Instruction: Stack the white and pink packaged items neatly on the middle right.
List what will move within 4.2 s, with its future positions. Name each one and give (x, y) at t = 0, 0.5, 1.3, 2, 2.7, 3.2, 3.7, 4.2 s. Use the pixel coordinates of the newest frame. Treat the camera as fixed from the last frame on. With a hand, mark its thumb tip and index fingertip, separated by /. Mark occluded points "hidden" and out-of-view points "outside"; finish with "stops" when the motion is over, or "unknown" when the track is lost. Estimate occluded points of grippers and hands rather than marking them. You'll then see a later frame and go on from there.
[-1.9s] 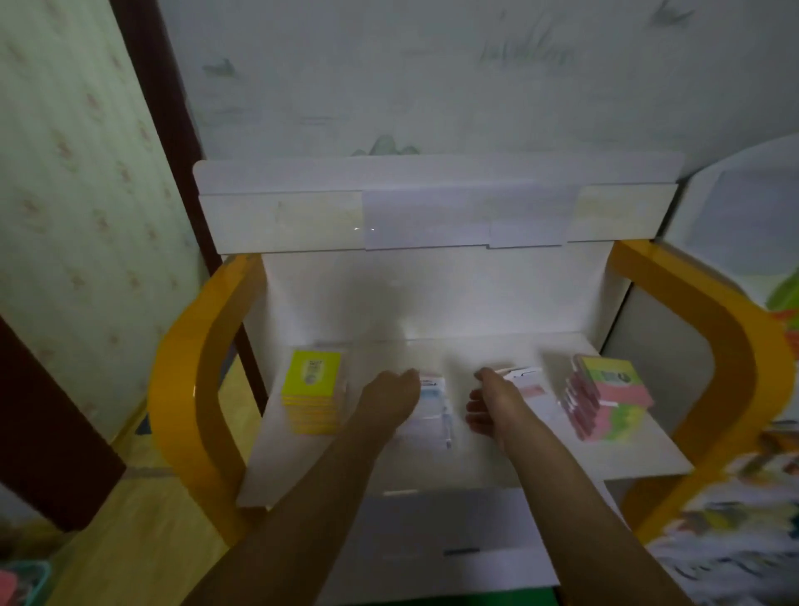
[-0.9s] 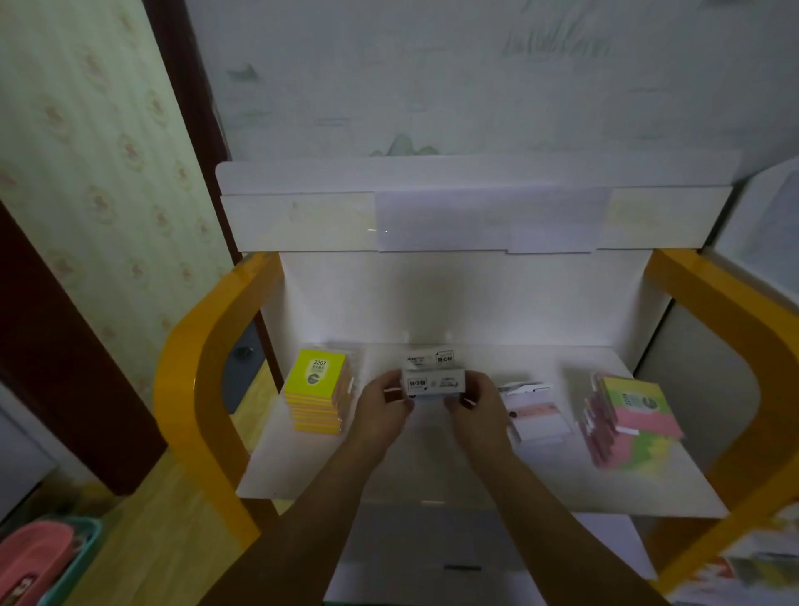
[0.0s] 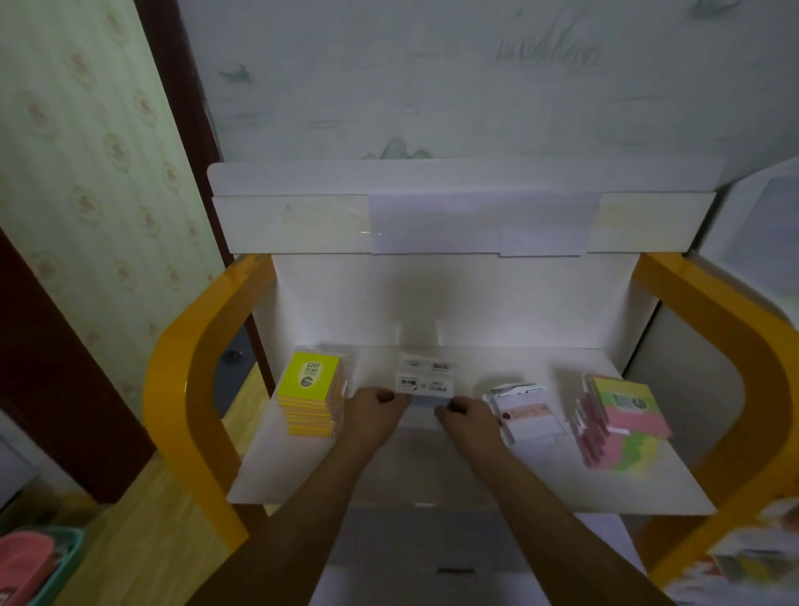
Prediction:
stack of white and blue packets: (423, 390) (398, 401) stops
left hand: (407, 394)/(402, 406) (381, 391)/(373, 406) (488, 393)/(474, 409) (514, 414)/(510, 427) (496, 427)/(502, 410) (508, 433)/(500, 397) (505, 431)/(507, 411) (508, 433)/(512, 407)
right hand: (439, 410)/(434, 407) (412, 409)/(417, 419) (552, 438)/(569, 427) (545, 419)/(543, 429) (533, 447)/(537, 402) (533, 455)/(536, 407) (534, 448)/(524, 413) (531, 440)/(514, 416)

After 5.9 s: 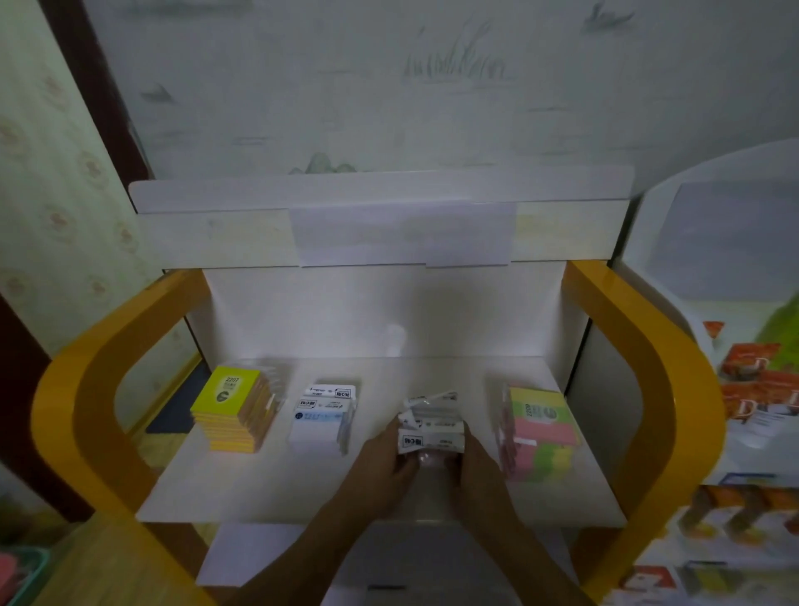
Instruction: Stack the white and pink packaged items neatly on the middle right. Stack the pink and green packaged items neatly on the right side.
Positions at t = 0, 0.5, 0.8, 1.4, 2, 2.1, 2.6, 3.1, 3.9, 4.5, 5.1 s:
stack of white and pink packets: (431, 429) (432, 426) (423, 410) (428, 414) (427, 414) (425, 414) (440, 417) stops
left hand: (421, 449)/(434, 426) (419, 436)/(428, 419) (409, 409)/(406, 419) (416, 416)/(409, 425) (410, 413)/(410, 417) (407, 415)/(406, 420) (447, 364)/(438, 385) (529, 393)/(499, 410) (542, 398)/(513, 451) (549, 412)/(532, 439) (550, 471)/(540, 411)
right hand: (448, 453)/(442, 421) (452, 456)/(439, 426) (442, 423)/(435, 427) (449, 421)/(445, 424) (445, 414)/(443, 428) (444, 412)/(445, 429) (540, 422)/(541, 459) (571, 416)/(574, 448) (557, 404)/(547, 423) (563, 414)/(548, 431) (544, 457)/(562, 420)

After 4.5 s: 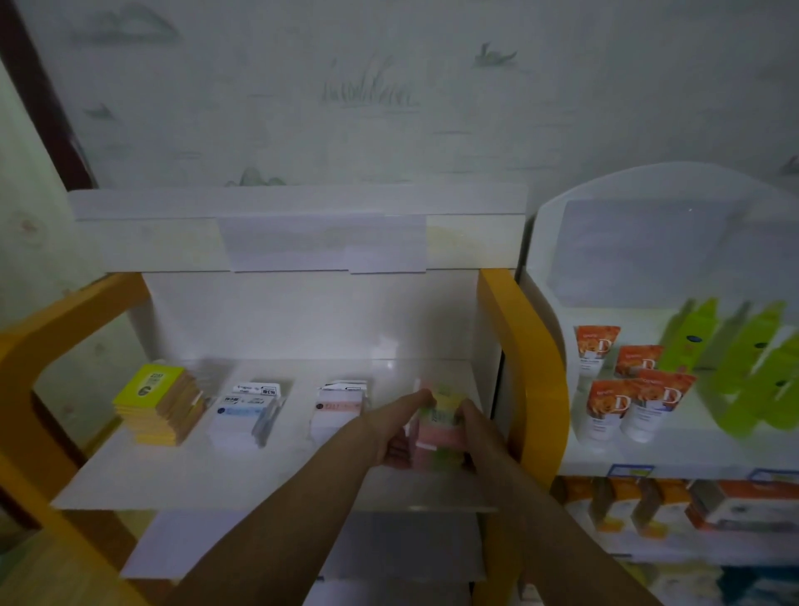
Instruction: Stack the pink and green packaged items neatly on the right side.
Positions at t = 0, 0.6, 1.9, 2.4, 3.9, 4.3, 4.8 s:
stack of pink and green packets: (438, 429) (441, 420) (436, 414) stops
left hand: (436, 404)/(423, 430) (433, 458)/(433, 404) (425, 452)/(418, 385) (440, 448)/(432, 403) (430, 376)/(418, 425) (429, 381)/(418, 426) (435, 377)/(418, 430)
right hand: (456, 408)/(443, 424) (433, 447)/(461, 414) (436, 450)/(448, 410) (434, 426)/(443, 414) (437, 390)/(433, 403) (440, 394)/(438, 407) (446, 391)/(438, 402)

